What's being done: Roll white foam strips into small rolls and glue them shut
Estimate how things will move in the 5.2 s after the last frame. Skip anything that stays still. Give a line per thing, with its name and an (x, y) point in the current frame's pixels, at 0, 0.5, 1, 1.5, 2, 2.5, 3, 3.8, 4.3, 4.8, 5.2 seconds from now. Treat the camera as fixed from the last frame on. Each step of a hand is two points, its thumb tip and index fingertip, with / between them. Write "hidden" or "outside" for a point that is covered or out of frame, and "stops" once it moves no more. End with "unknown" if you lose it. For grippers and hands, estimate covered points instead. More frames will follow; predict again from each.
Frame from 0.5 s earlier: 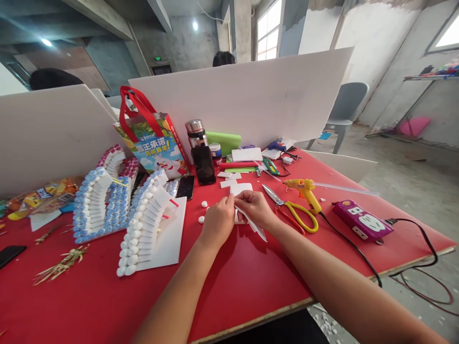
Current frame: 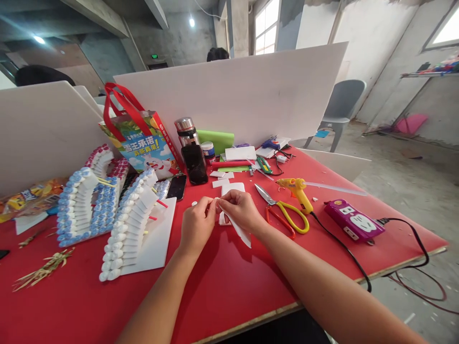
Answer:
left hand: (216, 203)/(216, 208) (216, 207)/(222, 201) (221, 204)/(223, 198) (217, 204)/(222, 202) (217, 203)/(218, 201) (218, 203)/(218, 203) (218, 203)/(219, 202) (218, 205)/(222, 203) (217, 205)/(218, 204) stops
right hand: (218, 202)/(222, 206) (219, 203)/(224, 206) (221, 204)/(223, 206) (221, 205)/(223, 209) (221, 195)/(219, 203) (218, 203)/(223, 206) (219, 203)/(223, 206) (220, 203)/(222, 206) (218, 204)/(222, 207) (224, 193)/(223, 204) (221, 201)/(215, 209)

